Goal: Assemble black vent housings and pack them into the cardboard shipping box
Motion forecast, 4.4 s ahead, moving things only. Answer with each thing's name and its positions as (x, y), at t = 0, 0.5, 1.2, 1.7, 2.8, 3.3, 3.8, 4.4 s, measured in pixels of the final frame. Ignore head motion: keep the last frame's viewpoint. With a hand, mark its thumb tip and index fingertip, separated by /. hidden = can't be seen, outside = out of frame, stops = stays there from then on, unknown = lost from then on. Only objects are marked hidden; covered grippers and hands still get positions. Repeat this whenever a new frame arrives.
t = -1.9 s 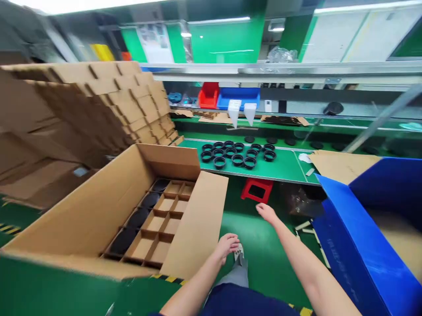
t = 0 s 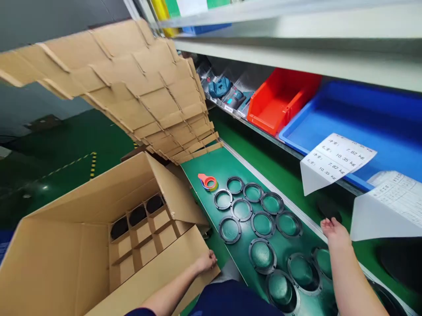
black round louvered vent cover: (328, 209) (299, 257) (311, 290) (337, 315) (360, 314) outside outside outside
black round louvered vent cover: (401, 262) (401, 262) (401, 262) (401, 262) (401, 262) (401, 262) (381, 244) (335, 275)
left hand: (225, 263)/(216, 263) (280, 244)/(287, 230) (293, 265)/(312, 263) (314, 271)/(343, 283) (318, 283)/(318, 287) (304, 286)/(308, 290) (293, 271)/(298, 271) (319, 247)/(333, 249)
right hand: (332, 217)/(332, 219) (310, 285)/(309, 288) (332, 315)/(320, 284) outside/(341, 299) (337, 313)/(372, 302) outside/(361, 300) (402, 256)/(401, 261) (355, 305)/(344, 299)

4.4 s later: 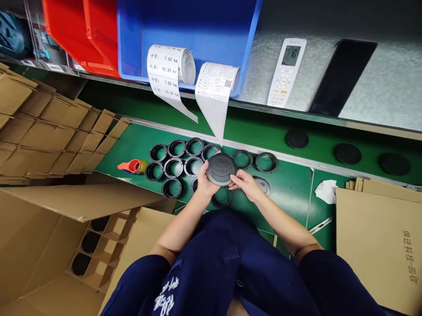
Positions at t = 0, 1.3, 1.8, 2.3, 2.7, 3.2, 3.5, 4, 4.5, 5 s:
black round louvered vent cover: (221, 169) (231, 195) (265, 159) (268, 162) stops
black round louvered vent cover: (297, 139) (297, 139) (297, 139) (297, 139) (282, 130) (215, 184) (215, 204) (218, 208) (227, 192) (243, 157)
left hand: (207, 160)/(219, 155) (226, 177)/(232, 177) (219, 178)/(224, 178) (210, 179)/(212, 176) (219, 176)/(223, 173) (202, 167)/(216, 163) (201, 179)/(218, 174) (200, 179)/(221, 178) (214, 177)/(231, 181) (235, 195)/(234, 185)
right hand: (231, 177)/(234, 178) (225, 214)/(228, 176) (256, 167)/(270, 150) (273, 147)/(281, 141) (276, 138)/(276, 140) (229, 179)/(228, 174) (223, 190)/(217, 187) (232, 199)/(221, 186) (224, 203)/(224, 172) (235, 165)/(246, 148)

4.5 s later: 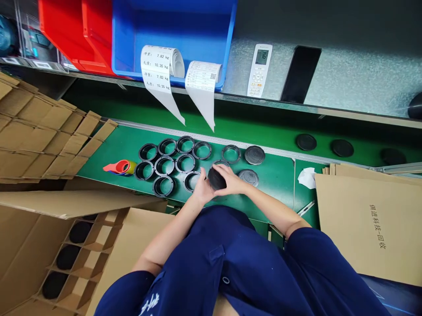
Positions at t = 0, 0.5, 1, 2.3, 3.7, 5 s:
black round louvered vent cover: (217, 178) (232, 151) (229, 150) (234, 151) stops
black round louvered vent cover: (306, 141) (306, 141) (306, 141) (204, 178) (219, 172) (219, 166)
left hand: (205, 167)/(222, 172) (227, 187)/(224, 179) (221, 185)/(221, 179) (185, 170)/(205, 167) (191, 181)/(204, 182) (215, 206)/(214, 200)
right hand: (215, 192)/(214, 164) (224, 160)/(234, 144) (231, 139)/(234, 132) (212, 174)/(205, 171) (211, 185)/(217, 160) (205, 168)/(209, 156)

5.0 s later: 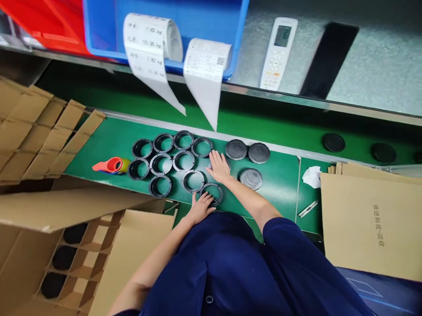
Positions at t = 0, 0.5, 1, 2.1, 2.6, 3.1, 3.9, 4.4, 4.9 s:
black round louvered vent cover: (251, 179) (251, 179) (251, 179) (251, 179) (251, 179) (251, 179) (251, 179) (251, 179) (179, 211)
black round louvered vent cover: (334, 142) (334, 142) (314, 131) (204, 211) (201, 216) (202, 215) (215, 196) (228, 197) (106, 272)
black vent housing ring: hidden hidden hidden hidden hidden hidden hidden (249, 186) (176, 219)
black vent housing ring: (212, 194) (212, 194) (212, 194) (212, 194) (212, 194) (212, 194) hidden hidden (107, 275)
left hand: (216, 212)/(215, 204) (201, 200)/(208, 197) (218, 186)/(217, 183) (184, 197)/(206, 193) (181, 201)/(203, 199) (189, 206)/(206, 204) (202, 203)/(202, 200) (234, 210)/(232, 187) (120, 281)/(94, 259)
right hand: (204, 170)/(208, 156) (323, 132)/(319, 135) (308, 129)/(304, 134) (210, 205)/(203, 202) (211, 215)/(201, 205) (204, 230)/(203, 196) (210, 201)/(211, 185) (244, 189)/(256, 169) (183, 229)/(174, 201)

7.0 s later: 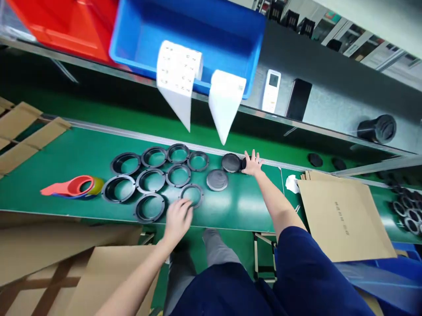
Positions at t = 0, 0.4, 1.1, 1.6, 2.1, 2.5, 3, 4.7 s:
black round louvered vent cover: (247, 164) (248, 173) (188, 239) (37, 284) (61, 269) (40, 276) (35, 271) hidden
black round louvered vent cover: (231, 162) (230, 169) (107, 296) (55, 295) (76, 284) (51, 300) outside hidden
black vent housing ring: hidden (246, 173) (176, 263) hidden hidden hidden hidden hidden
left hand: (190, 212)/(192, 202) (244, 174)/(241, 155) outside outside (43, 305)/(25, 301) (26, 311)/(8, 308) (32, 312)/outside outside
right hand: (242, 172)/(245, 153) (246, 179)/(250, 162) (191, 262)/(162, 241) (31, 307)/(8, 281) (52, 283)/(44, 266) (30, 283)/(27, 267) outside (41, 116)/(46, 121)

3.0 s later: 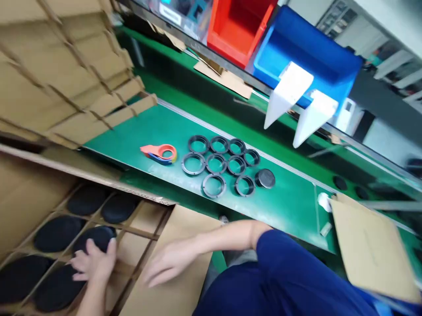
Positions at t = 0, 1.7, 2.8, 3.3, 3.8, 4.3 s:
stack of cardboard dividers: (63, 75) outside outside outside (171, 96) hidden
left hand: (117, 238)/(90, 233) (14, 151)/(29, 146) (29, 150)/(39, 142) (48, 154)/(60, 146) unknown
right hand: (150, 295)/(145, 295) (153, 88)/(150, 92) (146, 82)/(140, 89) (161, 88)/(158, 93) (257, 154)/(254, 154) (312, 173)/(305, 170)

